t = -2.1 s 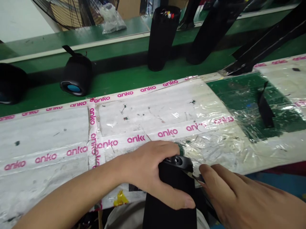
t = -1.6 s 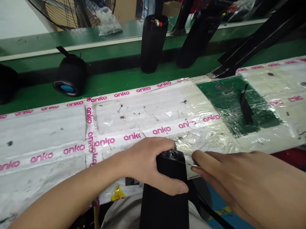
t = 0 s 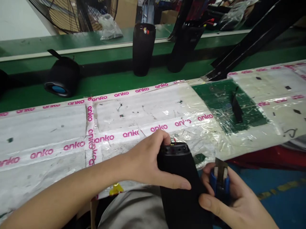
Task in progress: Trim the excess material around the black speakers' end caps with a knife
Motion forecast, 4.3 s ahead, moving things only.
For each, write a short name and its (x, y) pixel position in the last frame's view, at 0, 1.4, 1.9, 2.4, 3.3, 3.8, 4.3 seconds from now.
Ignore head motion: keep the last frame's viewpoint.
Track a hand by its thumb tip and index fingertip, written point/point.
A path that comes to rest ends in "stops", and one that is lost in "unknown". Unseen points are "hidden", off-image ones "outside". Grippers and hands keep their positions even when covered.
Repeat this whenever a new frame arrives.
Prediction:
black fabric-covered speaker: (184, 190) (168, 197) (169, 195) (166, 192) (161, 195) (169, 195) (192, 200)
blue utility knife: (220, 181) hidden hidden (185, 171) (206, 174) (222, 176) (226, 187)
left hand: (190, 198)/(166, 147) (190, 200)/(156, 160) (191, 198)/(155, 160) (186, 196)/(160, 161) (167, 196)/(163, 162) (184, 198)/(162, 161) (196, 221)/(167, 165)

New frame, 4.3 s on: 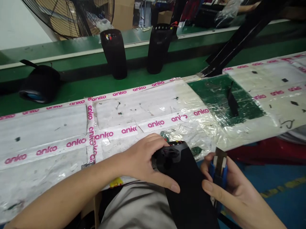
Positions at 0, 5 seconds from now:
black fabric-covered speaker: (186, 188) (146, 161)
left hand: (187, 204)/(163, 157) (148, 173)/(152, 136)

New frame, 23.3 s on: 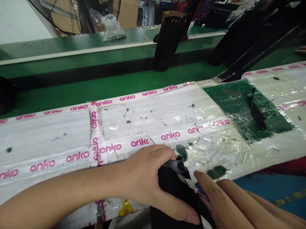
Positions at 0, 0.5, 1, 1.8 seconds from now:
black fabric-covered speaker: (176, 202) (174, 206) (172, 206) (170, 209)
left hand: outside/(171, 175) outside/(180, 178) (183, 228)/(180, 176) (179, 223)/(176, 174)

